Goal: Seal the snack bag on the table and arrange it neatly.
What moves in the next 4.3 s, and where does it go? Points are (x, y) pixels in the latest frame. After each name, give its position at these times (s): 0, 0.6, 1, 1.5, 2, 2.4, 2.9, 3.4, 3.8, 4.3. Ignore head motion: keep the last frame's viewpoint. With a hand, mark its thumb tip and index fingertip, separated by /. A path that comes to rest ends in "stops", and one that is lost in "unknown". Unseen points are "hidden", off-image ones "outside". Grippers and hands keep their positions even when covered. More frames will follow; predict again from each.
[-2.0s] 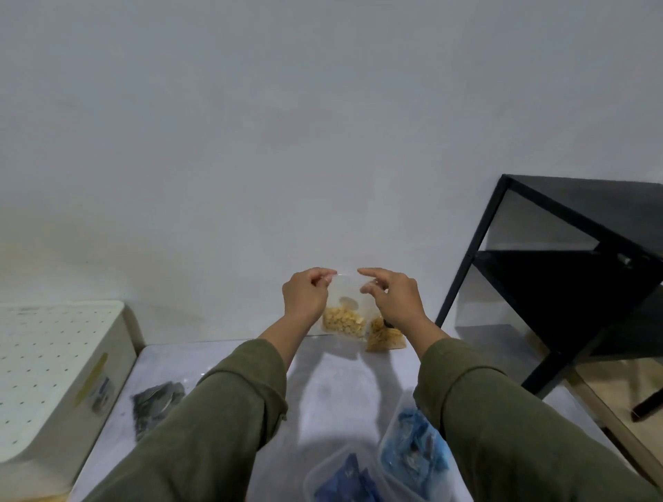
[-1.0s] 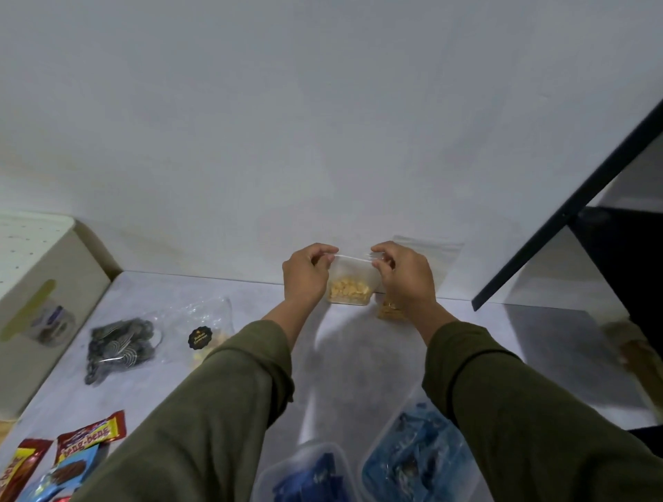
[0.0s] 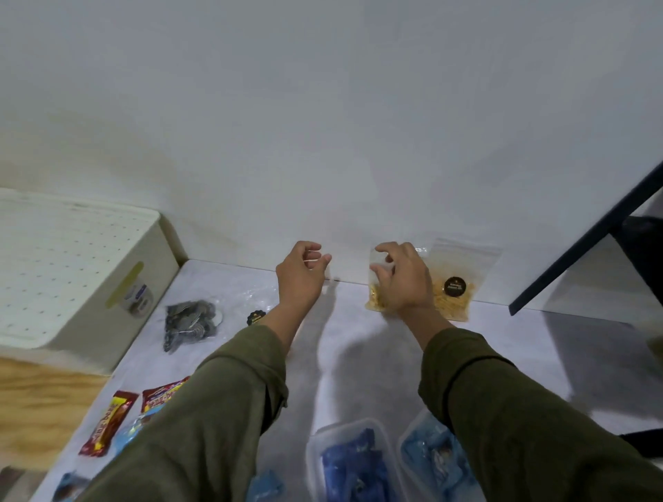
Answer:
clear bag of pink and cream snacks: (255, 314) (262, 331) (260, 324) (271, 270) (310, 256) (315, 261) (305, 261) (309, 257) (310, 262) (312, 274)
left hand: (327, 254)/(320, 248) (243, 302)/(232, 294) (245, 289)/(241, 270) (261, 224)/(263, 219) (290, 185)/(298, 186) (302, 196)/(310, 201) (284, 190)/(298, 194) (298, 191)/(305, 196) (317, 199)/(316, 208) (320, 201)/(330, 207)
right hand: (375, 263)/(377, 247) (255, 312)/(272, 288) (259, 298)/(274, 260) (283, 232)/(290, 214) (324, 193)/(321, 194) (331, 194)/(325, 201) (338, 200)/(331, 208) (334, 194)/(330, 198) (331, 197)/(329, 203) (345, 213)/(344, 209)

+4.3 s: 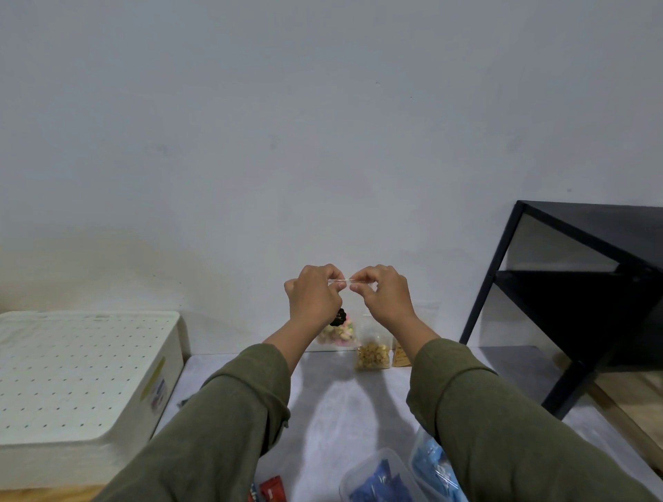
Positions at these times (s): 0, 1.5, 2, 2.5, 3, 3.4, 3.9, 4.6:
clear bag of pink and cream snacks: (338, 322) (369, 310) (364, 321) (361, 327) (376, 343) (413, 360) (421, 359) (415, 359)
left hand: (336, 278)/(342, 280) (369, 278)/(367, 272) (371, 283)/(367, 272) (369, 286)/(367, 276) (364, 310)/(361, 299) (395, 331)/(400, 335) (408, 332)/(410, 334) (380, 318)/(374, 313)
right hand: (352, 282)/(351, 281) (379, 278)/(379, 285) (378, 284)/(379, 289) (376, 285)/(376, 293) (383, 312)/(382, 313) (423, 333)/(419, 328) (440, 333)/(433, 329) (406, 314)/(403, 303)

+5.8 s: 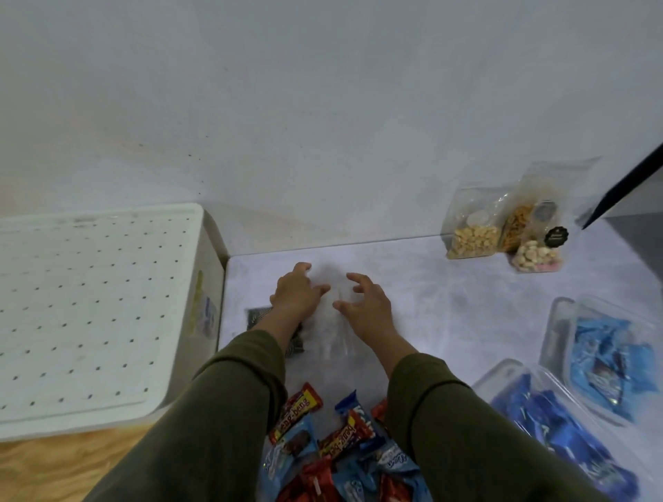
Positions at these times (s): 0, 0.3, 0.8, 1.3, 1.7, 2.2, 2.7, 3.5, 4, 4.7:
clear bag of dark striped snacks: (297, 331) (317, 325) (412, 234) (480, 239) (604, 187) (610, 173) (617, 199) (631, 193) (613, 217) outside
left hand: (326, 283)/(308, 264) (329, 278)/(339, 279) (382, 190)/(387, 187) (447, 150)/(452, 150) (550, 107)/(559, 113) (538, 91)/(552, 90) (551, 84)/(571, 88) (576, 77)/(579, 81) (573, 85)/(572, 91) (619, 106)/(613, 118)
right hand: (335, 298)/(348, 272) (353, 284)/(357, 255) (423, 208)/(420, 200) (475, 137)/(475, 143) (577, 106)/(571, 114) (595, 88)/(573, 99) (609, 74)/(590, 90) (622, 85)/(604, 93) (622, 102)/(613, 110) outside/(653, 111)

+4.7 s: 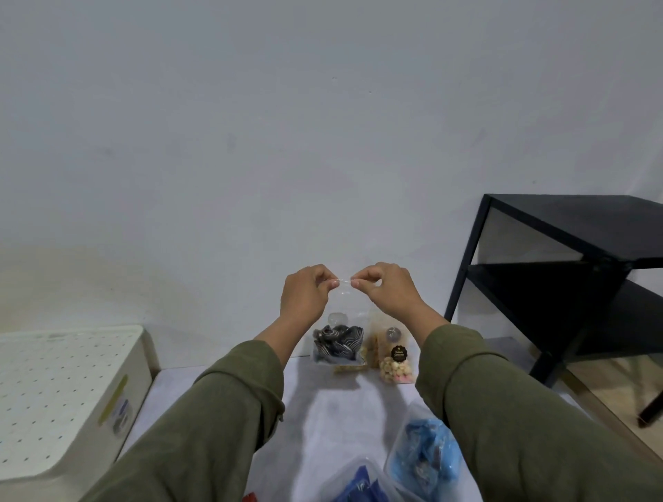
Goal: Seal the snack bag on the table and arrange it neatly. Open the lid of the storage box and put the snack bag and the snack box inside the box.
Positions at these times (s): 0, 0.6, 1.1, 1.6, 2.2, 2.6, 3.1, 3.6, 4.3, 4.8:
clear bag of dark striped snacks: (340, 331) (351, 330) (357, 324) (357, 324) (356, 354) (357, 363) (354, 359) (356, 365) stops
left hand: (336, 279)/(336, 284) (359, 289)/(357, 287) (365, 281)/(363, 280) (363, 282)/(364, 277) (337, 317)/(345, 319) (340, 327)/(345, 325) (338, 317)/(339, 315) (339, 315)/(323, 305) (306, 332)/(285, 302) (85, 419)/(74, 369)
right hand: (353, 280)/(352, 281) (369, 288)/(371, 293) (372, 286)/(377, 286) (374, 276)/(378, 280) (371, 317)/(367, 313) (370, 325)/(369, 320) (367, 317)/(365, 313) (362, 309)/(365, 293) (337, 319)/(339, 287) (152, 397)/(177, 348)

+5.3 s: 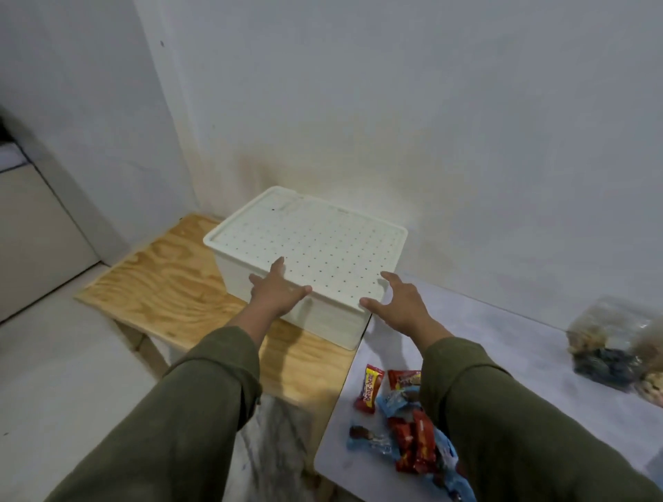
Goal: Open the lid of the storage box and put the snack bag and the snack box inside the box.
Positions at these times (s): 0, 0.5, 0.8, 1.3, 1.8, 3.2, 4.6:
white perforated storage box lid: (309, 243) (306, 246) (307, 247) (308, 245) (304, 228) (178, 264) (157, 266)
left hand: (311, 285)/(280, 256) (316, 278)/(279, 260) (317, 277)/(278, 261) (314, 275)/(277, 259) (308, 262)/(267, 247) (98, 289)/(72, 281) (233, 227)/(216, 174)
right hand: (360, 299)/(383, 273) (353, 292)/(380, 265) (350, 292)/(379, 275) (353, 289)/(380, 267) (348, 278)/(378, 259) (124, 301)/(168, 278) (267, 245)/(298, 207)

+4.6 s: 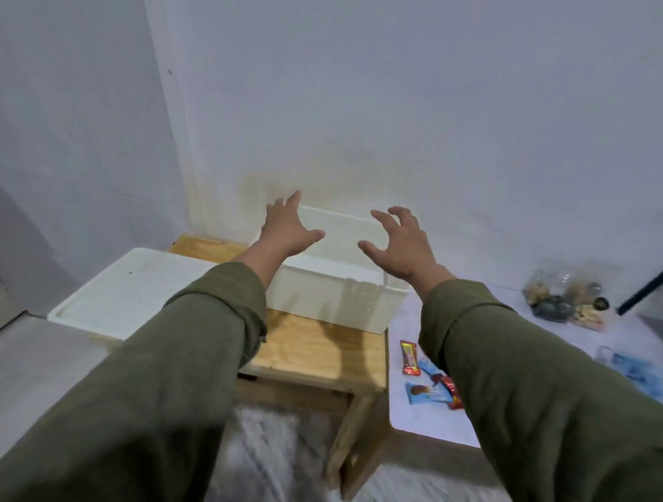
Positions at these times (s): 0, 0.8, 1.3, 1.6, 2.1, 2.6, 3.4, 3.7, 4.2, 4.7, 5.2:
clear bag of pink and cream snacks: (590, 311) (590, 311) (590, 311) (590, 311) (594, 308) (605, 303) (579, 249) (530, 228) (426, 211) (362, 237) (364, 251)
clear bag of dark striped snacks: (554, 303) (554, 303) (554, 303) (554, 303) (559, 301) (572, 293) (545, 234) (495, 219) (393, 210) (336, 236) (341, 247)
left hand: (324, 231)/(295, 189) (589, 277)/(560, 237) (607, 277)/(583, 249) (588, 283)/(560, 254) (580, 282)/(552, 255) (584, 267)/(590, 268) (541, 188)/(552, 195) (484, 174)/(490, 180) (381, 170)/(384, 176) (329, 208)/(336, 212) (335, 225)/(339, 228)
right hand: (362, 240)/(374, 209) (632, 290)/(648, 268) (638, 288)/(654, 271) (618, 292)/(626, 271) (614, 293)/(620, 274) (621, 284)/(616, 283) (596, 219)/(596, 220) (538, 198)/(540, 200) (431, 185)/(434, 186) (367, 219)/(368, 220) (369, 236)/(368, 236)

